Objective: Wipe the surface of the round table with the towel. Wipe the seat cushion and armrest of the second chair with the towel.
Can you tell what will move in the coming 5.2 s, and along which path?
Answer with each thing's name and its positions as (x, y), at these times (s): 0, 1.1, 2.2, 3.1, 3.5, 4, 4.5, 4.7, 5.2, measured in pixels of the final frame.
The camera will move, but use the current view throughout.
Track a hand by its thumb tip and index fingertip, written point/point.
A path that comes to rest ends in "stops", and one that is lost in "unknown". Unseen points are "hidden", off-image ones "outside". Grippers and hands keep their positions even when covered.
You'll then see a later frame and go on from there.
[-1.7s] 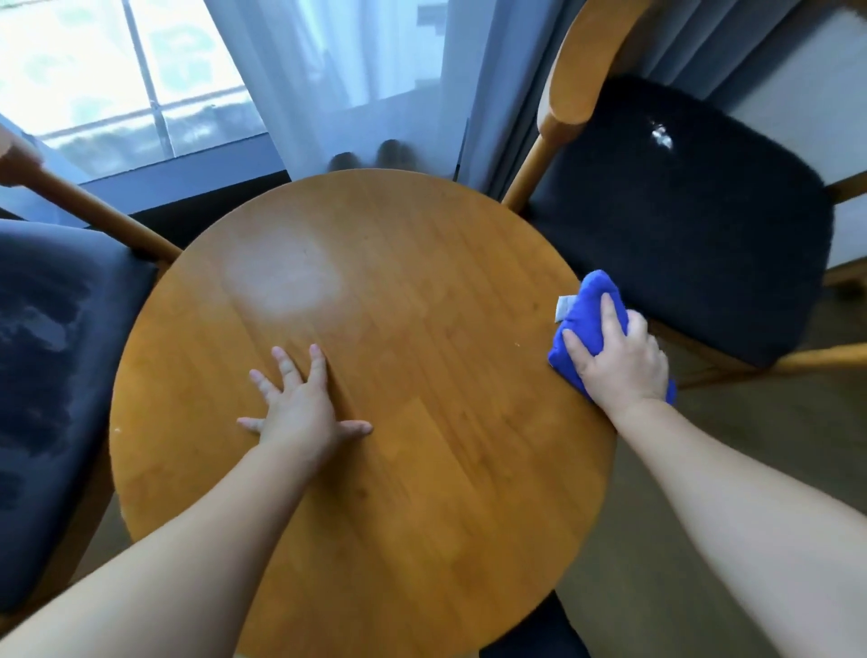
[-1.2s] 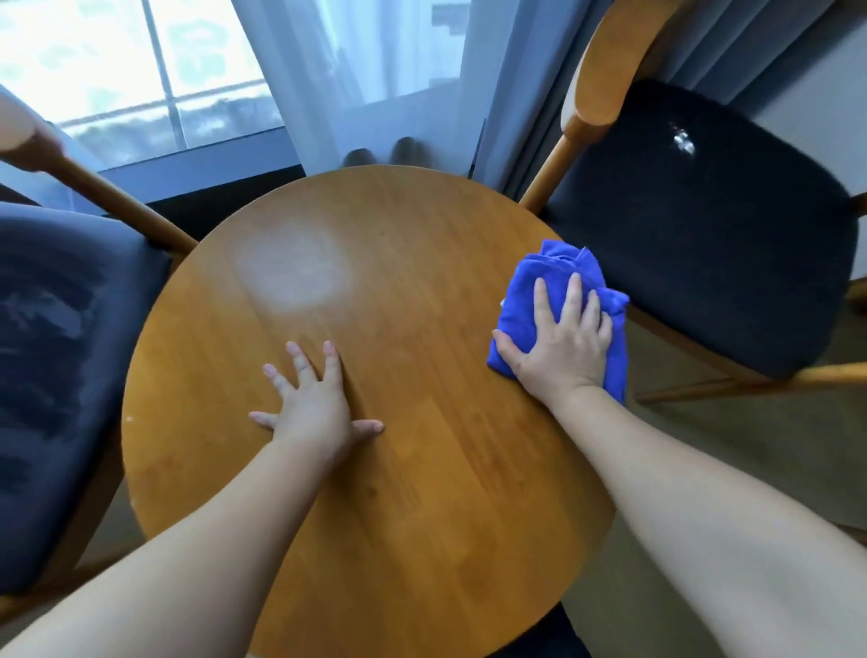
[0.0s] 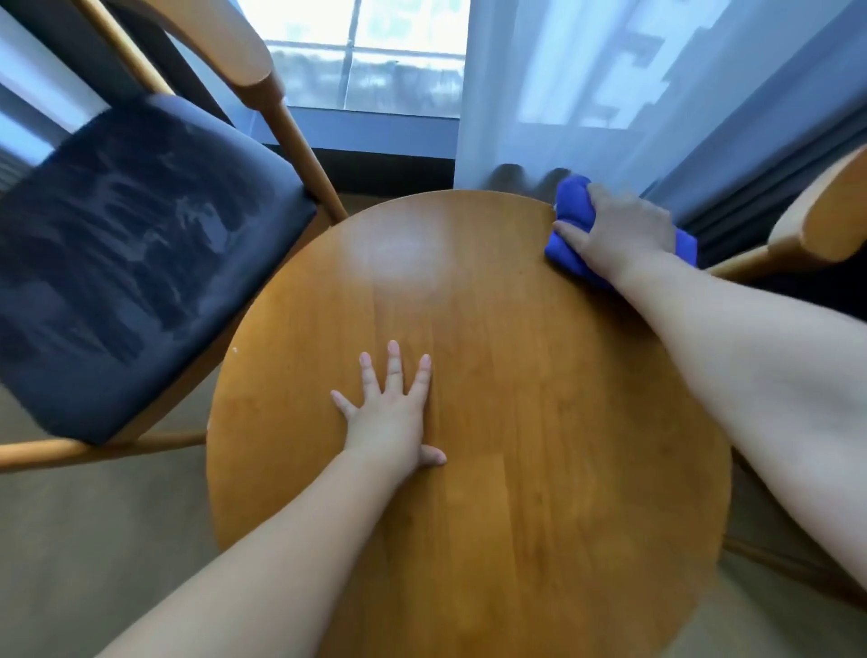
blue towel: (599, 236) hidden hidden hidden hidden outside outside outside (794, 302)

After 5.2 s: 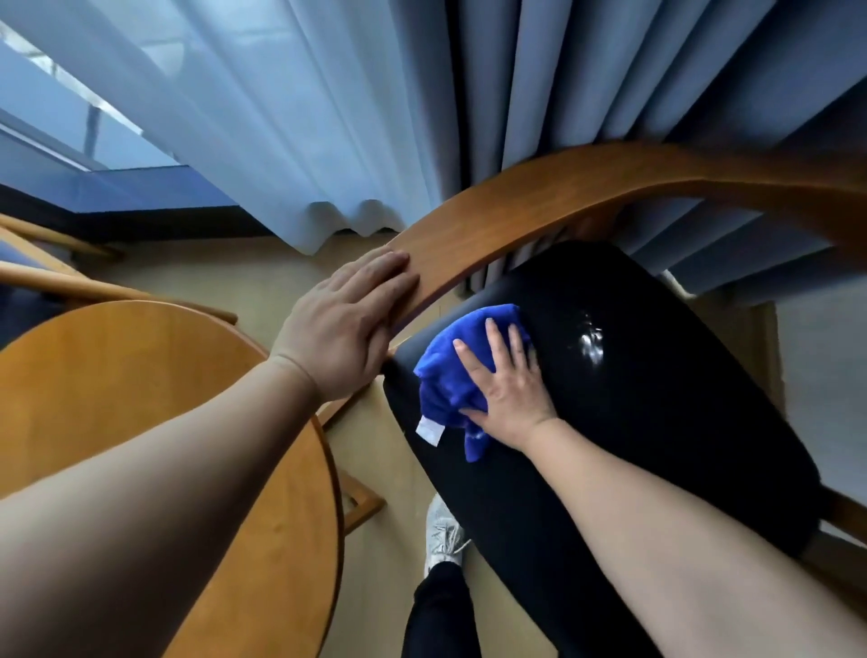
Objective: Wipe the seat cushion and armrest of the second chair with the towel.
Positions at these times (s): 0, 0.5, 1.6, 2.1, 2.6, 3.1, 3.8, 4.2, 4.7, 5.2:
blue towel: (467, 373) (437, 339) (441, 409) (593, 306) (464, 373) (706, 338) (489, 306) (705, 339) (527, 377) (580, 381)
left hand: (384, 319)/(409, 271) (394, 326)/(414, 270) (393, 340)/(431, 293) (401, 339)/(434, 292) (395, 337)/(432, 291) (399, 336)/(431, 289) (394, 335)/(431, 291) (400, 333)/(433, 289) (396, 334)/(433, 292) (357, 511)/(388, 493)
right hand: (463, 419)/(459, 338) (417, 348)/(435, 297) (461, 438)/(434, 420) (588, 343)/(591, 296) (489, 405)/(462, 380) (697, 388)/(703, 332) (490, 328)/(478, 286) (687, 362)/(715, 315) (526, 420)/(526, 370) (518, 403)/(574, 351)

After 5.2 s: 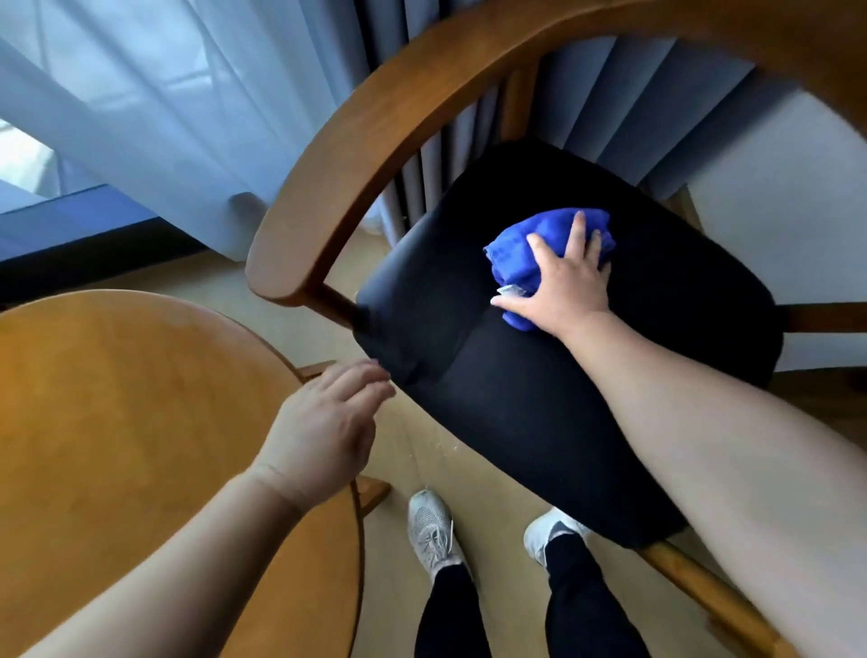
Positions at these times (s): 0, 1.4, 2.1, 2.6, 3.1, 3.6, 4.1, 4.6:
blue towel: (545, 258) (646, 216) (616, 261) (534, 397) (638, 364) (719, 255) (695, 276) (605, 430)
left hand: (362, 425)/(388, 394) (435, 392)/(462, 322) (437, 389)/(462, 321) (440, 392)/(466, 321) (497, 382)/(523, 320) (523, 397)/(542, 329) stops
right hand: (493, 297)/(531, 235) (623, 222)/(648, 182) (592, 289)/(606, 257) (505, 458)/(513, 407) (627, 380)/(649, 335) (694, 257)/(729, 215) (660, 306)/(680, 274) (568, 474)/(586, 422)

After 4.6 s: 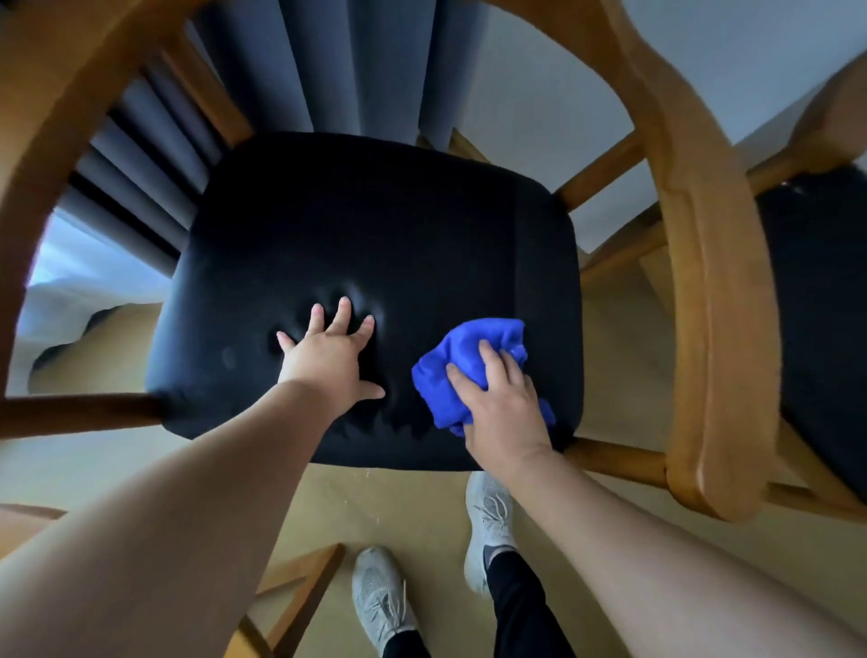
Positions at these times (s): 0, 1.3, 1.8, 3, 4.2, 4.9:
blue towel: (474, 373) (525, 194) (536, 266) (325, 277) (221, 343) (398, 443)
left hand: (385, 386)/(370, 308) (371, 396)/(350, 321) (371, 396)/(349, 323) (144, 510)/(159, 449) (81, 562)/(108, 502) (235, 536)/(261, 484)
right hand: (464, 434)/(455, 376) (518, 209)/(519, 160) (523, 308)/(528, 250) (325, 331)/(309, 270) (236, 408)/(195, 351) (413, 481)/(372, 464)

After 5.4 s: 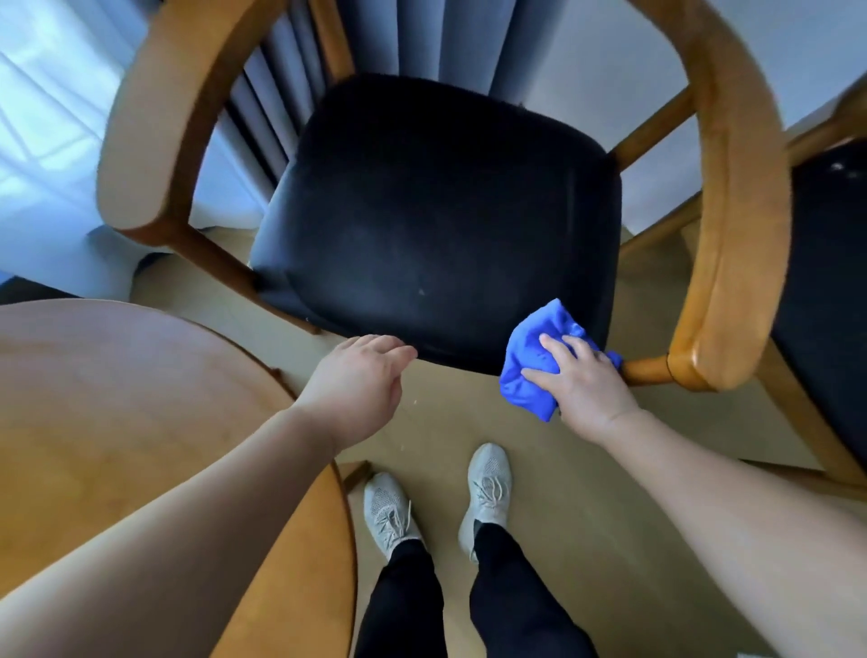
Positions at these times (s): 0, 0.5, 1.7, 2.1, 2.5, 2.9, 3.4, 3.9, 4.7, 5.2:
blue towel: (549, 358) (500, 324) (450, 110) (135, 38) (90, 102) (105, 115) (141, 110) (204, 12) outside outside
left hand: (399, 367)/(417, 343) (404, 362)/(400, 263) (255, 59)/outside (21, 49)/(37, 43) outside (9, 191)/outside (27, 229)/(24, 203) (138, 154)/(86, 120) (205, 163)/(138, 68) (189, 147)/(134, 64)
right hand: (554, 392)/(519, 362) (558, 448)/(458, 353) outside outside outside (114, 222)/(53, 145) (187, 149)/(73, 131) (241, 43)/(146, 7) outside outside

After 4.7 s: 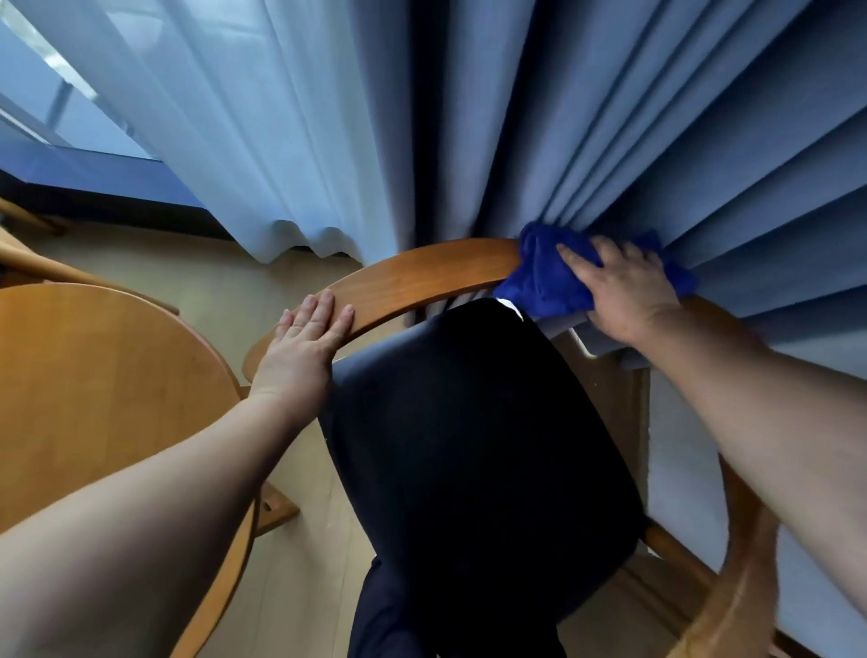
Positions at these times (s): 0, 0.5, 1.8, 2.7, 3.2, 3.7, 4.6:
blue towel: (580, 271) (616, 273) (758, 406) (738, 542) (720, 604) (716, 630) outside
left hand: (332, 358)/(341, 291) (331, 346)/(341, 286) (516, 557)/(547, 518) outside outside outside (407, 610)/(423, 585)
right hand: (585, 308)/(562, 244) (616, 310)/(607, 240) (745, 445)/(812, 386) (733, 569)/(785, 521) (715, 630)/(761, 581) (692, 618)/(788, 603) outside

